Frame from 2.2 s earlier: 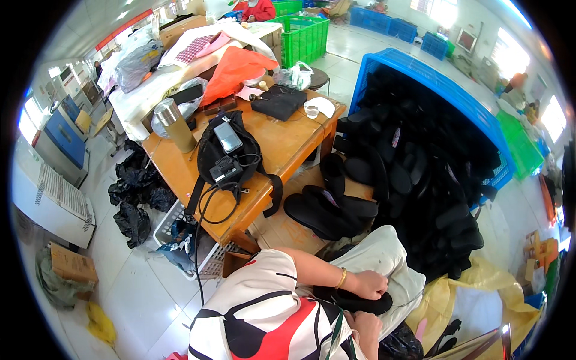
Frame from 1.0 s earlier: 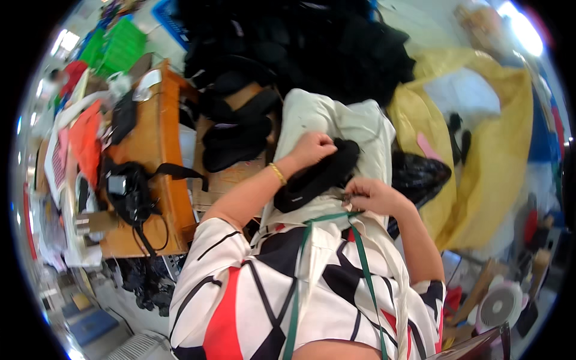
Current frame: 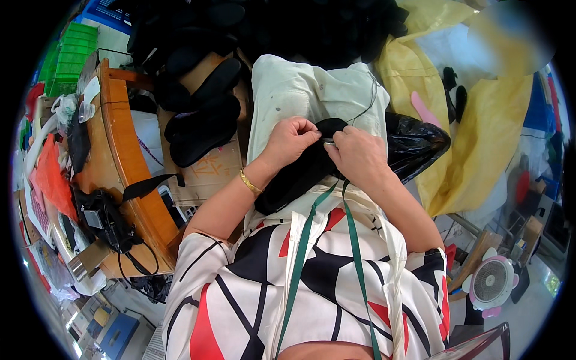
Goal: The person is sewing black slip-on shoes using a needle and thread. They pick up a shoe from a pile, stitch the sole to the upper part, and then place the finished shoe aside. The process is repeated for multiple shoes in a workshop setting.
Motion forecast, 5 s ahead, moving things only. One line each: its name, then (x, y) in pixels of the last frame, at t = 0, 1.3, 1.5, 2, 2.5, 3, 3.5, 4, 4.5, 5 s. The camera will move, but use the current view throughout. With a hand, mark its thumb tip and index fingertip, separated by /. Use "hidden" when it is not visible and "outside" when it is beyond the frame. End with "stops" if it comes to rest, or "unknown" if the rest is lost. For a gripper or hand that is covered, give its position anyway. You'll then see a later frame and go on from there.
black slip-on shoe: (299, 168) (327, 156) (327, 159) (343, 141) (340, 132) stops
needle with black thread: (364, 106) (384, 126) (393, 125) (385, 113) (377, 102) (369, 92) (369, 94) (372, 95) (371, 91) (364, 85)
left hand: (318, 134)/(316, 136) (338, 132)/(333, 129) (341, 142)/(338, 133) (336, 149)/(337, 140) (332, 145)/(331, 134) (333, 151)/(330, 142) unknown
right hand: (330, 147)/(341, 146) (379, 140)/(378, 136) (407, 125)/(402, 118) (423, 90)/(416, 93) (390, 68)/(388, 70) (347, 100)/(348, 98) (349, 111)/(350, 108) (350, 112)/(350, 107) (346, 104)/(347, 98) (348, 97)/(349, 95)

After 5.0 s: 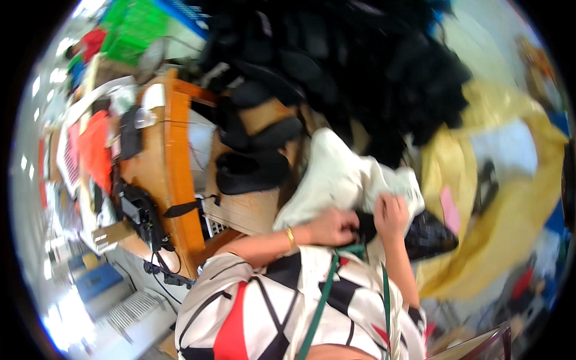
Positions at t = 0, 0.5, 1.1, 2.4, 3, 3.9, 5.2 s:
black slip-on shoe: (364, 227) (347, 226) (331, 208) (324, 208) (333, 199) (332, 206) (328, 212)
needle with black thread: (398, 194) (394, 204) (388, 218) (363, 226) (389, 225) (391, 253) (405, 227)
left hand: (356, 235)/(354, 227) (342, 246)/(338, 236) (347, 233)/(335, 229) (356, 225)/(345, 234) (361, 218)/(354, 222) (356, 222)/(340, 228) (356, 235)/(341, 227)
right hand: (381, 199)/(382, 199) (375, 207)/(379, 203) (374, 220)/(375, 219) (352, 235)/(359, 218) (422, 267)/(425, 258) (433, 290)/(436, 285) (435, 247)/(436, 243)

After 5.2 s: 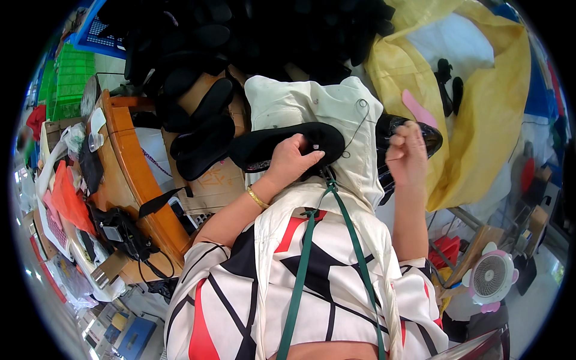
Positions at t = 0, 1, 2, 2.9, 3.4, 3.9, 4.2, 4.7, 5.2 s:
black slip-on shoe: (286, 147) (284, 142) (282, 138) (449, 58) stops
needle with black thread: (367, 121) (337, 139) (351, 146) (352, 141) (326, 137) (322, 138) (324, 139) (330, 134) (339, 145)
small black fabric bow: hidden hidden hidden (311, 142) (308, 150) (308, 148) (312, 150) (308, 143) (313, 163)
left hand: (323, 154)/(304, 154) (314, 166)/(305, 161) (319, 161)/(308, 154) (306, 142)/(303, 140) (295, 149)/(293, 145) (297, 147)/(295, 143) (302, 152)/(305, 144) (308, 151)/(309, 146) (302, 166)/(308, 154)
right hand: (411, 129)/(410, 124) (324, 155)/(332, 146) (337, 154)/(335, 154) (350, 142)/(348, 142) (324, 145)/(325, 140) (320, 147)/(320, 143) (324, 142)/(318, 147) (319, 150)/(324, 135) (335, 155)/(333, 151)

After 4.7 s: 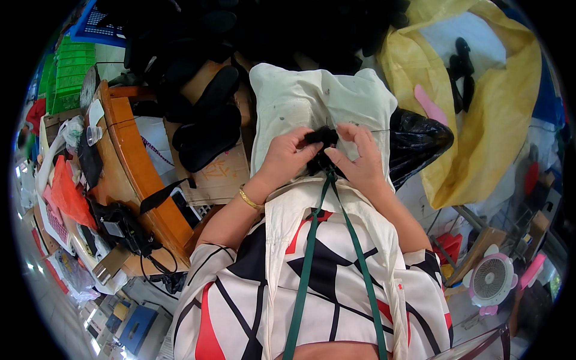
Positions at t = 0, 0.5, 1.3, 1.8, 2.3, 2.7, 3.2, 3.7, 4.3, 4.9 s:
needle with black thread: (344, 130) (354, 141) (334, 170) (334, 174) (347, 170) (339, 165) (360, 147) (482, 167) (343, 135) (349, 131)
small black fabric bow: (320, 138) (325, 159) (331, 180) (333, 188) (332, 177) (334, 163) (326, 148) (289, 147) (338, 145) (331, 145)
left hand: (320, 146)/(321, 141) (313, 162)/(320, 150) (318, 178)/(330, 168) (320, 186)/(331, 176) (338, 191)/(342, 181) (335, 174)/(334, 164) (324, 160)/(325, 154) (297, 149)/(295, 144) (222, 120)/(208, 131) (175, 96)/(168, 99)
right hand: (332, 146)/(338, 130) (349, 152)/(347, 147) (346, 178)/(338, 173) (339, 182)/(335, 178) (348, 173)/(345, 161) (341, 168)/(342, 162) (377, 135)/(375, 144) (493, 155)/(493, 152) (343, 141)/(345, 138) (340, 144)/(341, 143)

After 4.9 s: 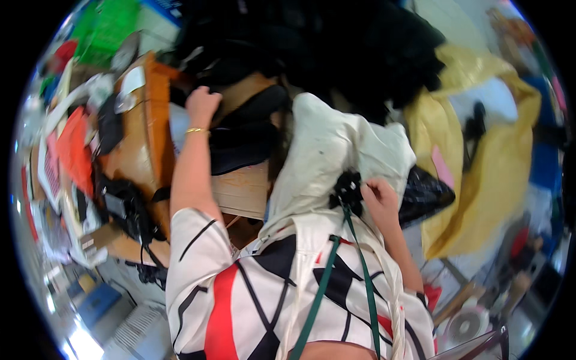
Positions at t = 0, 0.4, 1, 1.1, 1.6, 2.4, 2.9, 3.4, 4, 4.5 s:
black slip-on shoe: (214, 94) (303, 134) (319, 164) (319, 174) (321, 178) (321, 179) (322, 179) (321, 177) (326, 157) (363, 173)
needle with black thread: (376, 178) (381, 177) (360, 172) (357, 172) (344, 180) (337, 182) (338, 180) (335, 178) (367, 182) (470, 227)
small black fabric bow: (356, 186) (368, 175) (348, 172) (343, 171) (334, 183) (333, 188) (331, 187) hidden hidden (360, 187)
left hand: (218, 94)/(210, 94) (286, 187)/(281, 187) (324, 169)/(322, 159) (330, 182)/(328, 176) (330, 175)/(333, 170) (334, 178)/(333, 173) (331, 174)/(330, 172) (328, 189)/(339, 182) (348, 184)/(336, 178) (370, 188)/(368, 178)
right hand: (365, 188)/(365, 187) (377, 182)/(375, 179) (356, 178)/(356, 174) (348, 178)/(349, 175) (348, 187)/(345, 184) (342, 189)/(340, 189) (342, 189)/(342, 185) (336, 177)/(338, 177) (371, 174)/(368, 180) (488, 227)/(483, 227)

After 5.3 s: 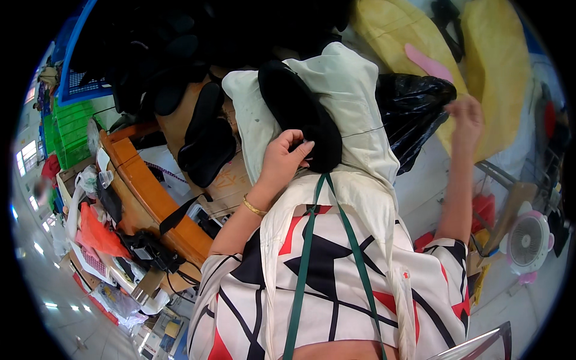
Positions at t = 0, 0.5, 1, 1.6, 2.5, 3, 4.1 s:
needle with black thread: (445, 110) (316, 143) (316, 143) (327, 145) (329, 143) (326, 144) (306, 145)
small black fabric bow: (304, 147) (310, 146) (310, 146) (322, 142) (324, 139) (323, 141) (303, 148)
right hand: (462, 100)/(460, 95) (326, 148)/(322, 144) (326, 148)/(322, 143) (328, 150)/(328, 153) (331, 148)/(328, 146) (325, 147)/(325, 140) (310, 141)/(313, 138)

